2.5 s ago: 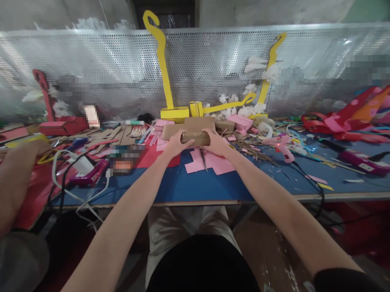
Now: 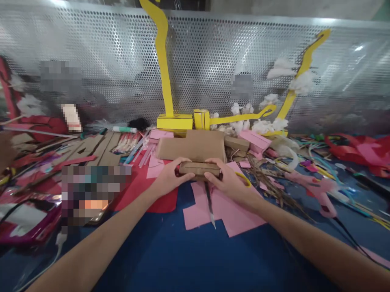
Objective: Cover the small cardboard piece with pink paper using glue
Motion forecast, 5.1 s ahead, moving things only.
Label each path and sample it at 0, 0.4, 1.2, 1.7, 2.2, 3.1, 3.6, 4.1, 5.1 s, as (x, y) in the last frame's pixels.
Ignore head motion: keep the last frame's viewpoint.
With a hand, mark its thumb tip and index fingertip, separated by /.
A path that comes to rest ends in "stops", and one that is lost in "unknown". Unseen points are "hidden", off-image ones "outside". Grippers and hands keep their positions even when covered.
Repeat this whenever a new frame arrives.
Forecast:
small brown cardboard box: (199, 170) (202, 175) (202, 173) (201, 174) (201, 174) (195, 169) (193, 169) (187, 167) (174, 163)
left hand: (193, 174)/(192, 162) (190, 177)/(190, 161) (192, 173)/(191, 162) (191, 173)/(190, 162) (191, 176)/(189, 164) (187, 164)/(183, 159) (184, 162)/(182, 160) unknown
right hand: (208, 173)/(206, 162) (208, 178)/(207, 165) (206, 173)/(207, 165) (207, 174)/(207, 165) (208, 176)/(208, 162) (211, 169)/(210, 157) (209, 171)/(210, 160) (215, 170)/(213, 156) (226, 171)/(226, 175)

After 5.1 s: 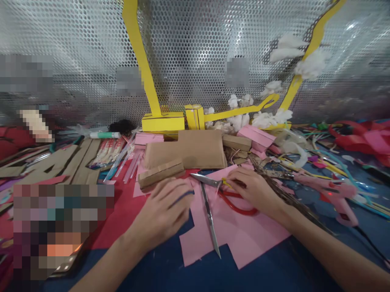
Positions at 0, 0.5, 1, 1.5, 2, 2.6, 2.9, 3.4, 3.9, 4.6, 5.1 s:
notched pink paper sheet: (232, 223) (232, 223) (232, 223) (232, 223) (240, 218) (237, 211) (229, 181) (188, 105) (162, 131) (228, 215) (188, 127)
scissors with yellow and red handles: (224, 187) (224, 187) (229, 187) (245, 159) (256, 153) (257, 153) (263, 146) (268, 145) (246, 157) (280, 140) (254, 156)
slim metal craft knife: (210, 219) (193, 215) (186, 186) (191, 181) (188, 188) (185, 197) (183, 202) stops
left hand: (187, 203)/(196, 199) (196, 222)/(203, 221) (185, 202)/(185, 203) (203, 211)/(196, 191) (208, 199)/(205, 186) (215, 181)/(210, 180) (207, 155)/(203, 157) (165, 88)/(161, 83) (121, 124)/(121, 122) (216, 172)/(213, 175) (147, 113)/(148, 116)
right hand: (228, 180)/(227, 184) (238, 180)/(235, 174) (240, 195)/(235, 183) (255, 167)/(252, 156) (263, 162)/(265, 148) (263, 162)/(267, 148) (268, 157)/(277, 142) (271, 155)/(281, 141) (251, 166)/(255, 158) (276, 148)/(284, 145) (254, 163)/(259, 159)

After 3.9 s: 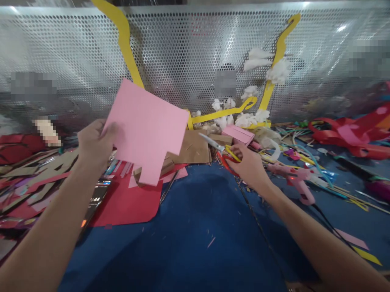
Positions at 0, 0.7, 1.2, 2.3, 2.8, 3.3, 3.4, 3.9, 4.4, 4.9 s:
small brown cardboard box: (163, 169) (163, 169) (163, 169) hidden (153, 167) (168, 171) (166, 172) (161, 176) (161, 169) (170, 182)
notched pink paper sheet: (146, 130) (200, 195) (167, 126) (172, 174) (215, 150) (211, 156) (209, 151) (203, 156) (200, 152) (191, 154)
scissors with yellow and red handles: (223, 151) (250, 135) (229, 150) hidden (211, 180) stops
left hand: (116, 126)/(117, 125) (195, 163)/(194, 167) (136, 117)/(138, 120) (149, 168)/(153, 161) (151, 176)/(140, 158) (163, 180)/(156, 163) (166, 184)/(161, 165) (167, 185)/(163, 164) (161, 192)/(158, 163) (159, 176)/(161, 162)
right hand: (226, 158)/(230, 151) (246, 142)/(254, 140) (227, 155)/(233, 152) (203, 171)/(200, 166) (226, 152)/(224, 155) (228, 153)/(224, 154) (224, 154)/(224, 151) (216, 161)/(221, 156) (214, 163)/(218, 154) (213, 164)/(217, 154)

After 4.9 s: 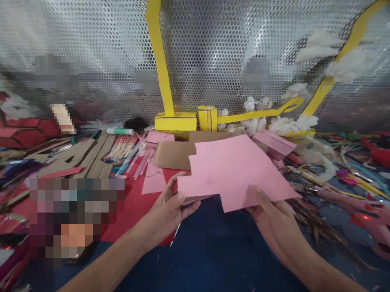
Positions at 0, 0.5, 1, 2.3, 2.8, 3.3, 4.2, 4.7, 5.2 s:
small brown cardboard box: (195, 199) (195, 204) (181, 177) (210, 209) (212, 210) (213, 212) hidden hidden (175, 181)
notched pink paper sheet: (236, 172) (235, 170) (230, 178) (209, 180) (204, 185) (207, 181) (204, 182) (209, 194) (207, 189)
left hand: (185, 192)/(184, 170) (189, 192)/(185, 179) (185, 188)/(183, 174) (201, 205)/(197, 188) (199, 200)/(199, 187) (193, 194)/(193, 189) (196, 196)/(191, 178) (195, 203)/(190, 192) (199, 196)/(194, 179)
right hand: (258, 185)/(257, 170) (257, 184)/(257, 171) (256, 183)/(253, 173) (235, 201)/(240, 195) (243, 192)/(240, 197) (246, 190)/(244, 193) (247, 189)/(245, 190) (238, 204)/(229, 201) (230, 207)/(224, 198)

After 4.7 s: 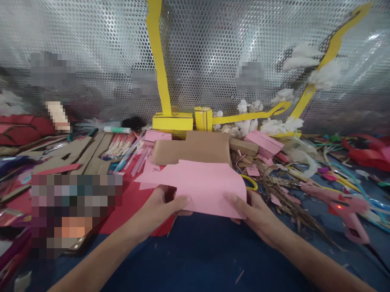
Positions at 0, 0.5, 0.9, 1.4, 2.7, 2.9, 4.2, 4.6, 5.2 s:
small brown cardboard box: hidden (172, 175) (192, 219) (192, 217) (188, 210) (188, 210) (165, 193) (160, 189) hidden
notched pink paper sheet: (204, 187) (202, 183) (205, 184) (206, 188) (209, 187) (209, 188) (172, 171) (168, 166) (163, 164)
left hand: (191, 194)/(186, 186) (194, 188)/(190, 174) (193, 188)/(194, 179) (192, 188)/(193, 180) (190, 186)/(191, 179) (190, 186)/(192, 180) (163, 170)/(164, 168) (158, 167)/(161, 164) (153, 164)/(155, 163)
right hand: (229, 194)/(222, 194) (222, 198)/(218, 191) (227, 191)/(228, 199) (227, 190)/(226, 193) (227, 190)/(223, 188) (227, 190)/(223, 188) (182, 219)/(179, 215) (187, 224)/(190, 224) (181, 214)/(182, 214)

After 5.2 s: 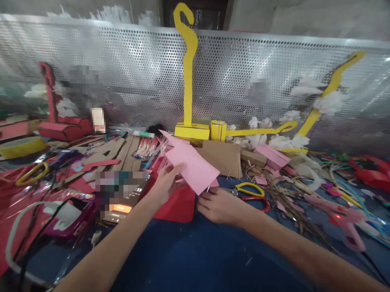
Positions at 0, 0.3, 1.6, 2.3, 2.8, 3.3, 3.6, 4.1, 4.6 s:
small brown cardboard box: hidden hidden (218, 190) (213, 185) (195, 197) (200, 200) (200, 200) (200, 201) (197, 196)
notched pink paper sheet: (191, 165) (192, 169) (268, 227) (258, 190) (215, 167) (214, 181) stops
slim metal craft knife: (208, 191) (202, 242) hidden (210, 210) (221, 206) (221, 232) (217, 235) (219, 237) (221, 232)
left hand: (185, 164)/(184, 164) (189, 167)/(185, 163) (209, 205)/(214, 180) (217, 206)/(216, 184) (201, 179)/(199, 180) (205, 182)/(201, 181) (204, 182)/(200, 181) (204, 182)/(202, 181) (203, 180)/(199, 179)
right hand: (201, 207)/(201, 208) (205, 229)/(198, 231) unknown

